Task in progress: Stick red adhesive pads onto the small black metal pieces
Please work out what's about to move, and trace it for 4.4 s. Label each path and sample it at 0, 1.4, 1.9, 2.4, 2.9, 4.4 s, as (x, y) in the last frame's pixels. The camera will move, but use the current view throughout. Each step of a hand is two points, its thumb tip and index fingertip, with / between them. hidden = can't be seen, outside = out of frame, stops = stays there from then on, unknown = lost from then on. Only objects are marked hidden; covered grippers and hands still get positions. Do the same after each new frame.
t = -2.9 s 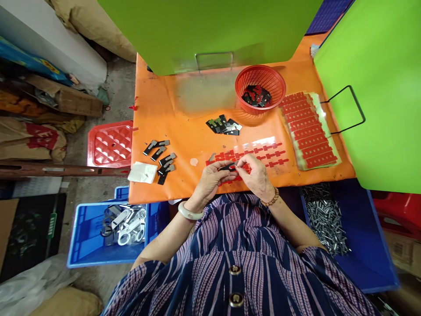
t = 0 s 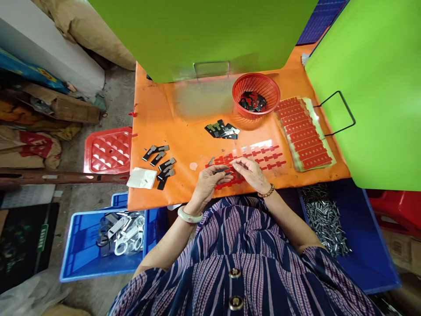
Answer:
small black metal piece: hidden (229, 133) (227, 135) (227, 169) (216, 167) (211, 167)
left hand: (226, 173)/(226, 168) (223, 171)/(220, 169) (223, 171)/(220, 170) (227, 169)/(224, 169) (217, 167)/(213, 166) (215, 168)/(212, 166)
right hand: (234, 164)/(232, 166) (232, 132)/(232, 129) (234, 133)/(234, 132) (232, 168)/(235, 166) (233, 157)/(229, 154) (233, 155)/(233, 157)

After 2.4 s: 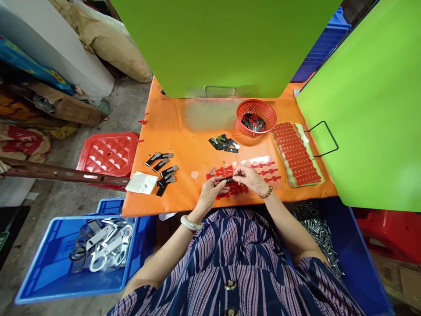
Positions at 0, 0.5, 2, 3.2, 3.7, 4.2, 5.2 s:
small black metal piece: (228, 180) (217, 177) (212, 177) (226, 179) stops
left hand: (229, 180)/(224, 180) (219, 177)/(215, 176) (216, 178)/(214, 176) (226, 184)/(226, 177) (230, 186)/(230, 179) stops
right hand: (233, 179)/(236, 178) (233, 169)/(230, 166) (233, 167)/(233, 169) (238, 178)/(239, 181) stops

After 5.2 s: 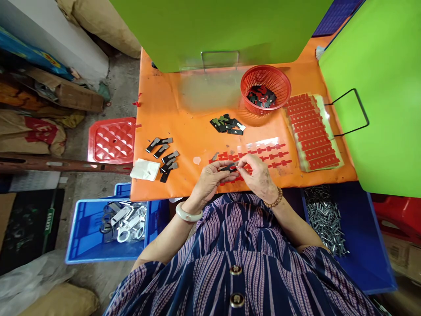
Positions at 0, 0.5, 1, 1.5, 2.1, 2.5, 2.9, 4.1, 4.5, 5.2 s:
right hand: (241, 166)/(241, 170) (241, 166)/(241, 169) (240, 166)/(240, 170) (240, 166)/(239, 170) (237, 167)/(237, 169) (235, 167)/(236, 169) (237, 165)/(236, 167) (236, 164)/(235, 167) (235, 164)/(233, 166) (230, 163)/(232, 166)

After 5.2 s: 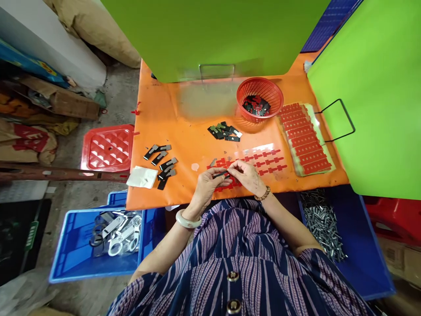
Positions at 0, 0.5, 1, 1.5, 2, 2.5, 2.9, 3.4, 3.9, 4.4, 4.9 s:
small black metal piece: (220, 174) (222, 174) (256, 123) hidden hidden hidden hidden hidden hidden hidden hidden
small black metal piece: hidden hidden hidden (231, 137) (238, 135) (221, 175) (208, 162) stops
left hand: (228, 175)/(226, 170) (230, 176)/(225, 174) (223, 172)/(220, 170) (222, 173)/(219, 171) (223, 172)/(220, 171) (226, 173)/(221, 174) (209, 163)/(205, 163) stops
right hand: (229, 169)/(230, 172) (228, 173)/(232, 176) (258, 120)/(259, 124) (237, 135)/(240, 135) (244, 137)/(246, 137) (230, 165)/(229, 166) (226, 162)/(222, 159) (227, 162)/(223, 155) (226, 161)/(224, 162) stops

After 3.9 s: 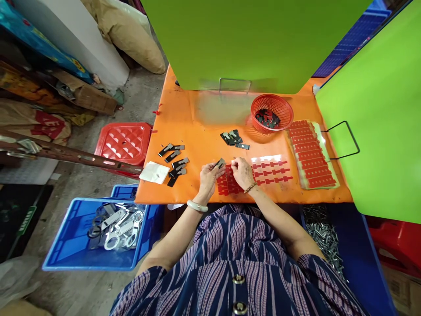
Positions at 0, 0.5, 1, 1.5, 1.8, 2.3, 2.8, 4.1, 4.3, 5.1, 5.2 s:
small black metal piece: (219, 164) (219, 164) (219, 163) (217, 163) (220, 165) (238, 175) (239, 176) (237, 175) (236, 175) (232, 173) (232, 173)
red adhesive pad: hidden hidden (229, 166) (227, 168) (233, 168) (247, 174) (247, 176) (245, 175) (244, 174) (240, 173) (239, 173)
left hand: (218, 166)/(216, 165) (218, 165)/(215, 165) (217, 166)/(215, 165) (217, 164)/(214, 164) (219, 168)/(217, 166) (237, 179)/(237, 173) (242, 179)/(242, 174) (242, 179)/(241, 173) (243, 177)/(239, 173) (237, 175)/(235, 171) (238, 175)/(235, 171)
right hand: (235, 166)/(233, 167) (234, 166)/(232, 165) (233, 167)/(232, 167) (231, 169)/(232, 170) (238, 169)/(242, 169) (249, 176)/(252, 177) (249, 176)/(252, 179) (248, 176)/(250, 179) (248, 176)/(249, 180) (244, 177)/(245, 179) (245, 176)/(245, 178)

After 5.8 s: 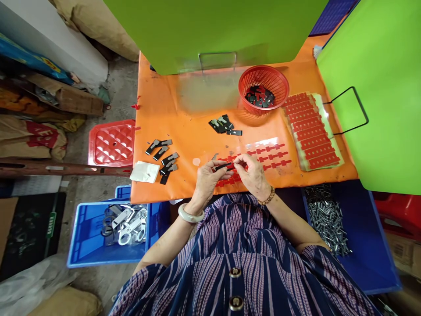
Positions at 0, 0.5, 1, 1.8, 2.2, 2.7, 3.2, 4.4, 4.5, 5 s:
small black metal piece: (223, 166) (224, 166) (224, 167) (221, 170) (225, 174) (226, 180) (247, 120) hidden hidden hidden
left hand: (230, 166)/(226, 163) (231, 167)/(225, 164) (230, 167)/(226, 165) (225, 171)/(222, 168) (227, 175)/(224, 172) (231, 183)/(225, 180) (218, 186)/(214, 178) (227, 175)/(223, 161) stops
right hand: (237, 164)/(236, 166) (236, 164)/(235, 166) (235, 163)/(234, 166) (239, 161)/(236, 161) (232, 168)/(232, 173) (228, 182)/(232, 182) (252, 125)/(256, 127) (243, 138)/(243, 137) (236, 134)/(236, 131) (233, 138)/(237, 138)

